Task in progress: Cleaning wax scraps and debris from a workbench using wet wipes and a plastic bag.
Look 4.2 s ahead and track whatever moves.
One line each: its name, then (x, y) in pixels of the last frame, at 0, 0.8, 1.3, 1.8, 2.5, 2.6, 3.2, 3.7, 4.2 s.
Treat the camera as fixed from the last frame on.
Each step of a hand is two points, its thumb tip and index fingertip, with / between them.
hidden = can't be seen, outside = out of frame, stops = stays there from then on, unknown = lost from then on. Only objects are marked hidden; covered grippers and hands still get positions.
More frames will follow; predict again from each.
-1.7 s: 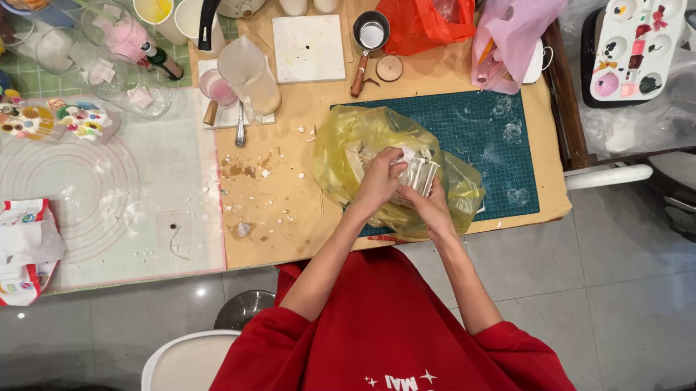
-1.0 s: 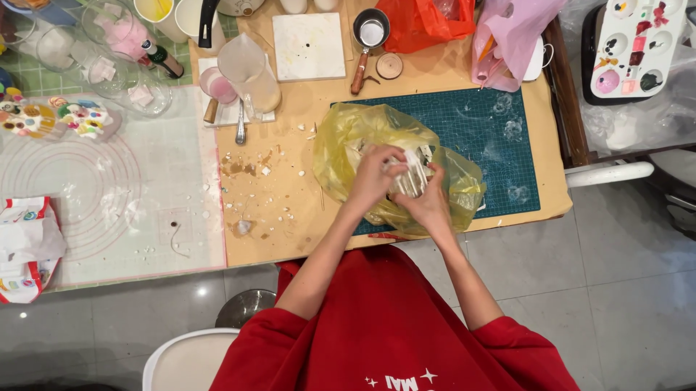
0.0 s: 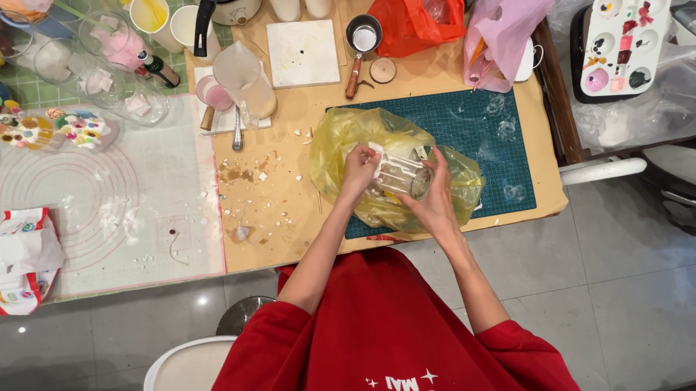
ribbed clear glass: (402, 175) (427, 173) (406, 167) (405, 164) (353, 96) (327, 65) (299, 35) (279, 57) (279, 57)
crumpled white wipe: (375, 153) (398, 161) hidden hidden (390, 159) stops
left hand: (379, 155)/(376, 155) (379, 169)/(383, 161) (391, 163)/(375, 148) (404, 177)/(394, 143) (361, 86)/(349, 81) (334, 64)/(321, 58) (307, 60)/(302, 54) (398, 179)/(400, 171) (270, 184)/(261, 174)
right hand: (397, 197)/(436, 147) (432, 178)/(450, 155) (431, 163)/(420, 160) (438, 156)/(407, 154) (426, 146)/(406, 140) (419, 159)/(395, 152) (414, 188)/(403, 183) (414, 179)/(406, 171) (374, 169)/(374, 165)

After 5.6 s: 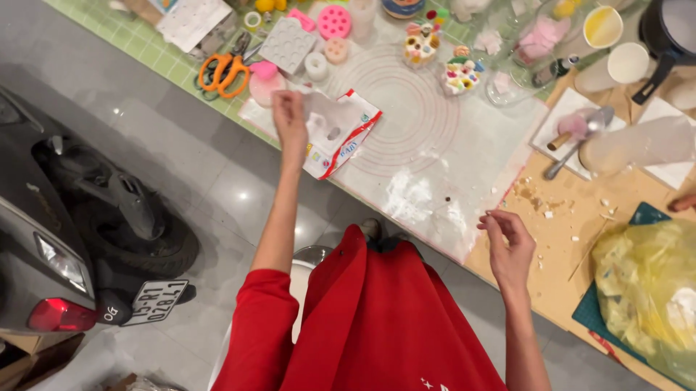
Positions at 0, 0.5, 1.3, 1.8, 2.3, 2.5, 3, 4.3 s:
white wet wipe: hidden (442, 190) (433, 197) (380, 168) (530, 216) (450, 170) (472, 229) (416, 204)
left hand: (297, 92)/(297, 98) (444, 200)/(448, 169) (425, 205)/(434, 192) (383, 182)/(385, 174) (510, 229)/(528, 217) (443, 190)/(456, 166) (460, 232)/(469, 224) (414, 214)/(419, 208)
right hand: (489, 219)/(489, 213) (453, 189)/(433, 181) (511, 228)/(492, 215) (511, 249)/(503, 239) (541, 258)/(528, 248) (554, 262)/(539, 252) (560, 270)/(544, 261) (569, 267)/(553, 257)

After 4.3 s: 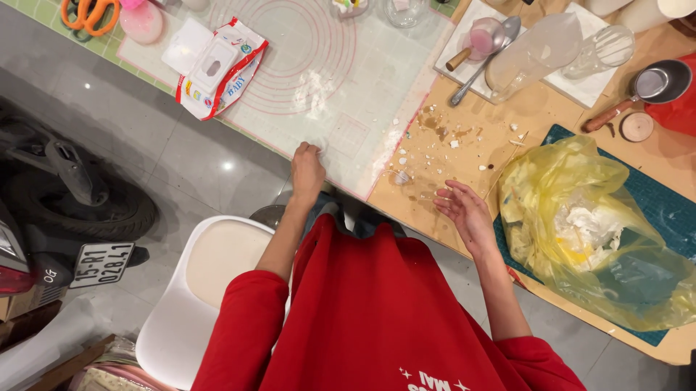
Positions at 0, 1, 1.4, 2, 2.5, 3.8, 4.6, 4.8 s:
white wet wipe: (314, 147) (301, 141) (328, 153) (357, 161) (351, 163) (269, 98) (272, 77) (350, 116)
left hand: (313, 157)/(319, 150) (302, 147)/(299, 142) (323, 160)/(325, 156) (355, 170)/(358, 168) (348, 168)/(348, 159) (276, 107)/(273, 96) (278, 97)/(283, 81) (344, 127)/(354, 120)
right hand: (459, 191)/(447, 184) (465, 188)/(453, 180) (459, 194)/(448, 186) (454, 193)/(442, 186) (463, 190)/(451, 182) (437, 175)/(427, 168) (401, 163)/(393, 155) (400, 163)/(391, 155)

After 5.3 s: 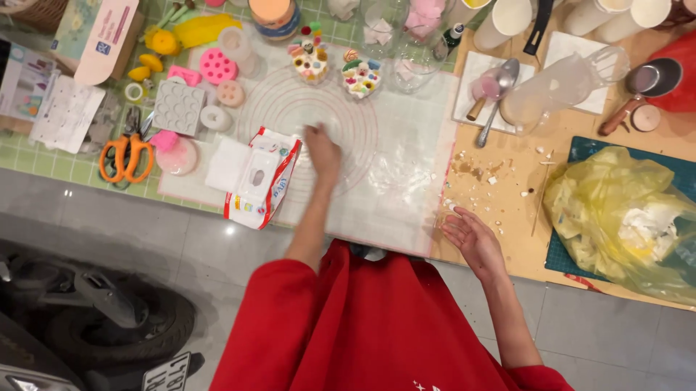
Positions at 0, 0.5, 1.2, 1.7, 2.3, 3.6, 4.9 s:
white wet wipe: (315, 127) (333, 124) (431, 150) (416, 121) (445, 147) (469, 136) (512, 180)
left hand: (326, 142)/(323, 125) (342, 137)/(341, 127) (426, 162)/(434, 147) (404, 128)/(409, 111) (436, 157)/(448, 146) (467, 150)/(469, 142) (496, 175)/(508, 179)
right hand: (469, 216)/(456, 208) (476, 217)/(464, 209) (498, 228)/(486, 220) (514, 232)/(499, 224) (523, 221)/(509, 213) (533, 226)/(519, 218) (625, 231)/(624, 226)

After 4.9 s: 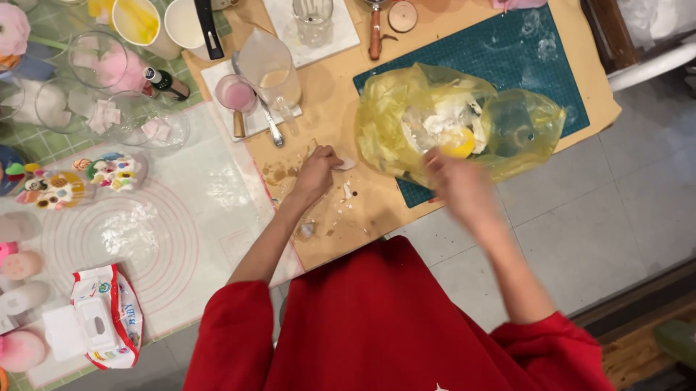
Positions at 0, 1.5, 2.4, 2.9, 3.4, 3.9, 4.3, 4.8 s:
white wet wipe: (344, 163) (229, 187) (243, 227) (266, 234) (316, 224) (277, 250) (271, 241) (175, 339)
left hand: (327, 168)/(340, 164) (240, 197)/(240, 189) (251, 228)/(246, 220) (272, 239)/(267, 230) (319, 239)/(317, 234) (279, 252)/(278, 248) (274, 244)/(268, 239) (169, 344)/(163, 334)
right hand: (429, 171)/(427, 165) (317, 144)/(315, 138) (356, 191)/(350, 189) (361, 199)/(354, 198) (365, 206)/(359, 204) (337, 220)/(331, 217) (232, 253)/(227, 244) (122, 288)/(143, 282)

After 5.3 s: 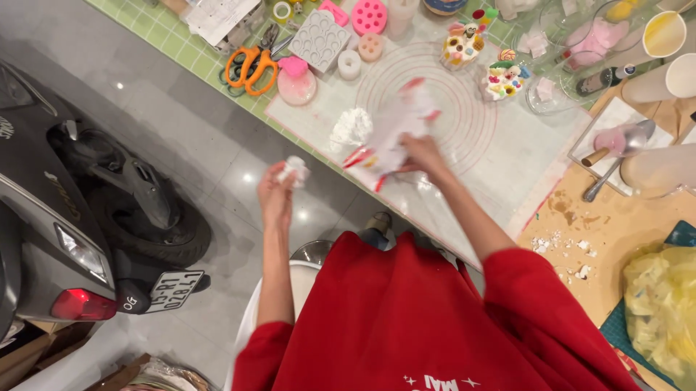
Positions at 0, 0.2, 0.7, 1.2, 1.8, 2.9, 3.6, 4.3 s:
red and white wet wipes pack: (391, 136) (505, 173) (541, 219) (528, 218) (507, 202) (515, 208) (524, 213) (525, 211)
white wet wipe: (294, 171) (291, 131) (309, 108) (313, 90) (314, 85) (348, 84) (401, 90) (384, 112)
left hand: (294, 173)/(287, 161) (294, 132)/(287, 121) (323, 116)/(311, 105) (321, 99)/(320, 92) (318, 98)/(320, 90) (349, 102)/(355, 96) (396, 109)/(405, 102) (383, 110)/(385, 103)
right hand: (403, 136)/(398, 148) (519, 168)/(501, 176) (544, 218)/(531, 215) (530, 219)/(521, 215) (510, 203)/(502, 199) (514, 215)/(510, 206) (527, 228)/(524, 215) (529, 233)/(525, 214)

